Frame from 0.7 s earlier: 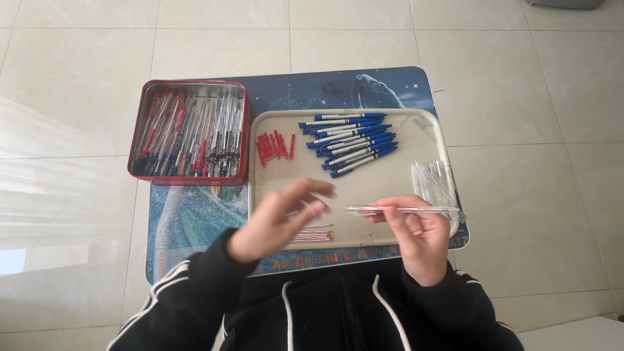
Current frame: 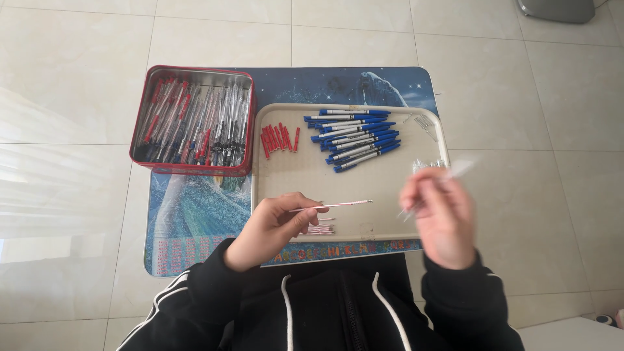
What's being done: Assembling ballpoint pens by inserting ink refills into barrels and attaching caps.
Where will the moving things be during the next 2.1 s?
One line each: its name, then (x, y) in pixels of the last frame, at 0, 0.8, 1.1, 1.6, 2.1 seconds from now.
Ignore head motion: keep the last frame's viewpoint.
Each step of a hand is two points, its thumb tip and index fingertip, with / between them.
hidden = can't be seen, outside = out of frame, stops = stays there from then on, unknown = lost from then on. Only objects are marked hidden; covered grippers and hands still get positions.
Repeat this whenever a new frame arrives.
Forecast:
clear plastic pen barrel: (436, 189) (453, 194) (448, 143) (470, 144) (438, 190)
thin red ink refill: (331, 206) (288, 203) (307, 213) stops
left hand: (314, 211)/(325, 209) (295, 209)/(299, 203) (301, 216)/(303, 214) (299, 215)/(300, 215) (296, 216)/(297, 216)
right hand: (426, 184)/(413, 184) (423, 182)/(423, 177) (429, 140)/(431, 133) (464, 147)/(468, 138) (441, 195)/(444, 187)

